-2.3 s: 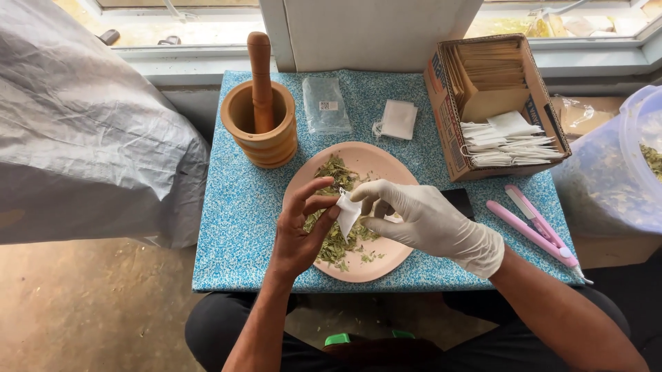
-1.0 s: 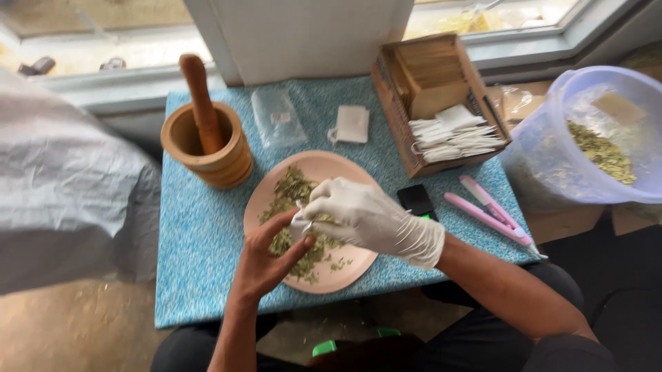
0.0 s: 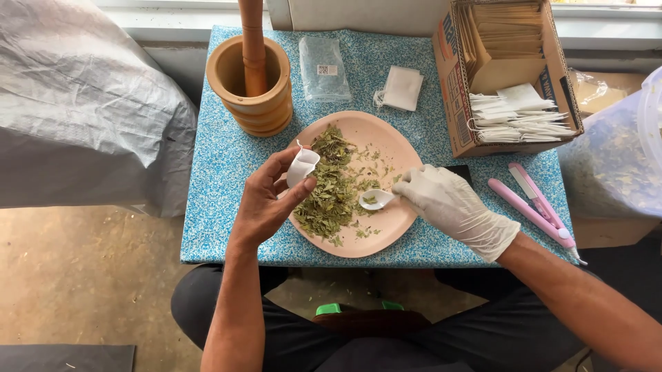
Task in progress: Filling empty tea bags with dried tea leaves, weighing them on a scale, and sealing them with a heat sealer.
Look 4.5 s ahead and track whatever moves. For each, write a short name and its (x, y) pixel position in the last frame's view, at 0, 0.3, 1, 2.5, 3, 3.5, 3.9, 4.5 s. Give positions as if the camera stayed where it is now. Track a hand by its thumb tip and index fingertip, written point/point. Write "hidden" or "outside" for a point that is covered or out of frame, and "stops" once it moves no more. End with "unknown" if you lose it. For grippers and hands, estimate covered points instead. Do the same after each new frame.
white drawstring tea bag: (301, 168) (291, 167) (293, 166) (302, 166) (282, 153) (294, 163) (303, 168) (322, 177)
white plastic spoon: (381, 198) (388, 160) (346, 179) (355, 137) (352, 165) (349, 182) (375, 163) (396, 142)
left hand: (318, 185)/(306, 152) (307, 177)/(293, 146) (312, 172)/(296, 144) (316, 178)/(302, 141) (295, 163)/(279, 135) (310, 168)/(290, 140) (317, 177)/(297, 142) (334, 189)/(320, 148)
right hand: (403, 194)/(405, 194) (408, 151)/(413, 157) (363, 173)/(359, 173) (394, 103)/(390, 120) (362, 152)/(365, 154) (362, 172)/(360, 173) (390, 157)/(388, 154) (420, 135)/(413, 131)

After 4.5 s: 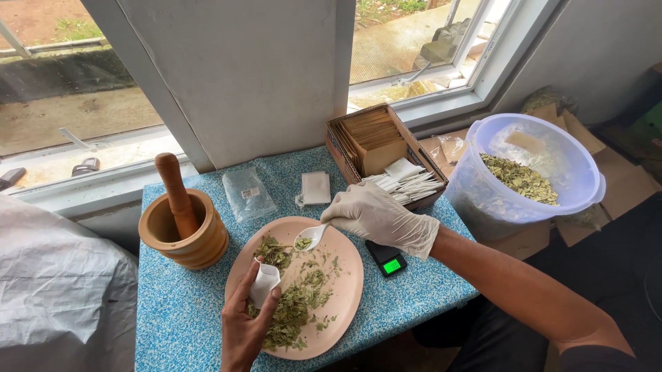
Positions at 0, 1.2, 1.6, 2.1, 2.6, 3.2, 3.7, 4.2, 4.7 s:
white drawstring tea bag: (264, 285) (263, 285) (272, 275) (266, 284) (262, 279) (240, 280) (247, 281) (267, 285) (252, 283)
white plastic spoon: (312, 236) (306, 237) (308, 235) (290, 247) (265, 263) (314, 279) (305, 270) (294, 250) (266, 258)
left hand: (277, 292)/(256, 260) (278, 292)/(256, 256) (284, 285)/(267, 253) (281, 292)/(262, 257) (273, 289)/(256, 255) (254, 280)/(231, 256) (261, 285)/(235, 254) (281, 296)/(259, 260) (265, 292)/(243, 260)
right hand: (328, 224)/(323, 222) (322, 226)/(316, 223) (322, 226)/(315, 221) (306, 227)/(304, 230) (279, 234)/(287, 251) (322, 258)/(329, 264) (318, 257)/(312, 257) (311, 233)/(305, 235) (286, 221)/(293, 228)

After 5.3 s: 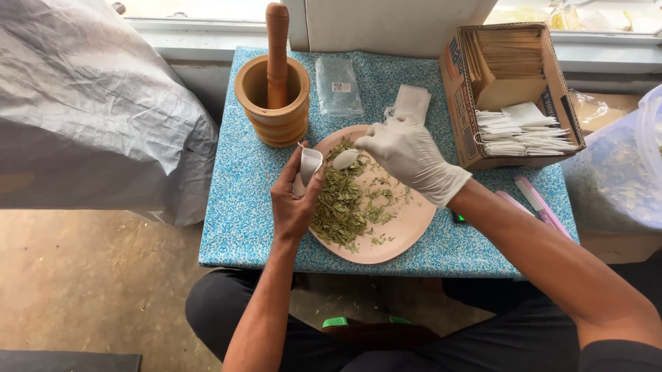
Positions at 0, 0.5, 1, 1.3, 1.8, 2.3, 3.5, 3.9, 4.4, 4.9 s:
white drawstring tea bag: (308, 168) (311, 169) (332, 180) (337, 184) (322, 173) (319, 169) (340, 184) (343, 189) (333, 180) (318, 173)
white plastic spoon: (350, 157) (354, 183) (385, 161) (370, 156) (369, 150) (378, 189) (392, 170) (365, 170) (379, 162) (395, 198)
left hand: (321, 173)/(302, 141) (325, 172)/(306, 142) (342, 192)/(332, 153) (348, 196)/(338, 155) (332, 184)/(315, 147) (332, 178)/(315, 144) (350, 196)/(341, 152) (355, 199)/(348, 154) (342, 192)/(330, 149) (334, 181)/(316, 148)
right hand: (365, 142)/(362, 146) (367, 174)/(366, 172) (405, 151)/(398, 151) (387, 142)/(382, 141) (392, 123)/(394, 127) (390, 175)/(395, 180) (411, 161)/(402, 160) (386, 145)/(392, 152) (407, 141)/(417, 153) (414, 182)/(415, 189)

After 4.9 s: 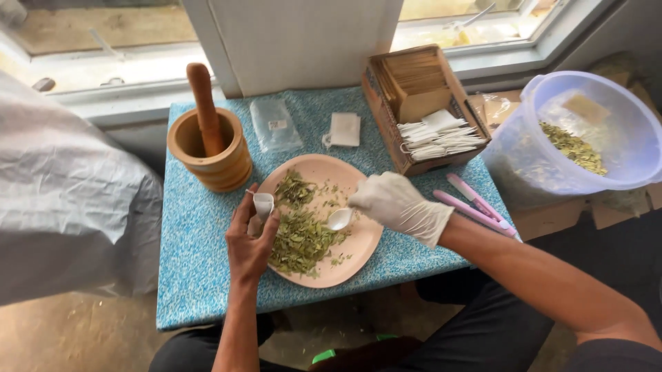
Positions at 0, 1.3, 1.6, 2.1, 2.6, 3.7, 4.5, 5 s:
white drawstring tea bag: (262, 209) (293, 206) (295, 207) (298, 210) (288, 209) (267, 201) (284, 210) (276, 206)
white plastic spoon: (342, 217) (350, 178) (333, 175) (309, 187) hidden (323, 211) (298, 174) (311, 228)
left hand: (278, 213)/(255, 185) (303, 216)/(282, 181) (309, 217)/(288, 181) (311, 220)/(293, 184) (302, 218)/(283, 181) (281, 207)/(257, 174) (294, 219)/(273, 181) (290, 208)/(258, 173)
right hand: (356, 199)/(358, 205) (366, 170)/(360, 170) (354, 163)/(348, 165) (322, 165)/(326, 167) (318, 167)/(318, 184) (341, 202)/(334, 204) (321, 159)/(324, 160) (323, 223)/(325, 208)

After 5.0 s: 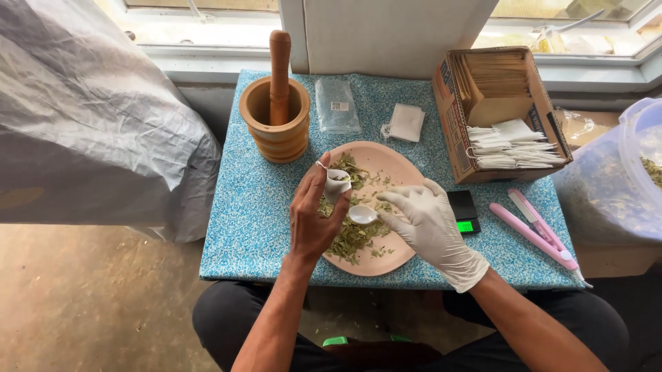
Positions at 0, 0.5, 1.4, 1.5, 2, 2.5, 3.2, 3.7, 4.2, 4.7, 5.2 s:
white drawstring tea bag: (336, 186) (350, 188) (357, 179) stops
left hand: (349, 190)/(327, 149) (359, 199)/(339, 157) (344, 191)/(347, 177) (345, 188)/(347, 179) (346, 190)/(343, 183) (348, 192)/(345, 185) (342, 189)/(346, 182) (352, 198)/(354, 174) (362, 205)/(353, 176) (370, 208)/(361, 180) (366, 206)/(358, 184)
right hand: (376, 212)/(380, 197) (365, 190)/(362, 188) (375, 177)/(373, 174) (365, 193)/(365, 185) (373, 183)/(371, 181) (365, 193)/(364, 185) (368, 185)/(368, 180) (367, 188)/(365, 185) (369, 189)/(369, 180) (366, 197)/(369, 193) (377, 201)/(389, 173)

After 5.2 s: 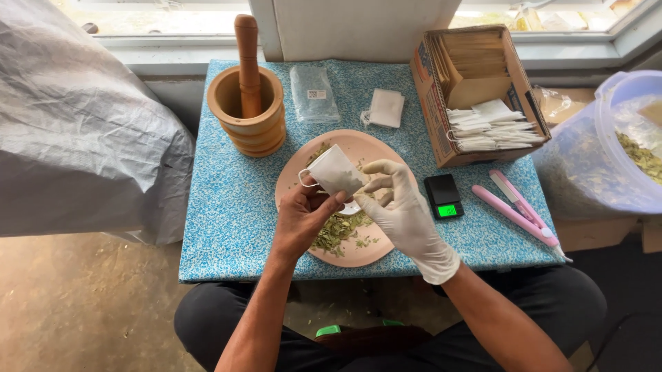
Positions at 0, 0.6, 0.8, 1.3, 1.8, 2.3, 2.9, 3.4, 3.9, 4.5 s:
white drawstring tea bag: (336, 173) (447, 175) (446, 182) (449, 182) (450, 182) (447, 185) (454, 183) (431, 177) (417, 185) (339, 187)
left hand: (346, 197)/(337, 174) (297, 200)/(281, 175) (293, 203)/(265, 166) (274, 198)/(255, 177) (275, 197)/(256, 177) (276, 198)/(258, 178) (236, 172)/(244, 178) (231, 174)/(219, 170) (383, 219)/(385, 189) (332, 197)/(328, 186)
right hand: (357, 191)/(368, 161) (467, 186)/(461, 174) (466, 190)/(459, 178) (499, 175)/(489, 164) (480, 196)/(453, 184) (482, 193)/(455, 180) (481, 166)/(474, 159) (427, 189)/(441, 178) (434, 173)/(436, 173) (400, 167)/(395, 161)

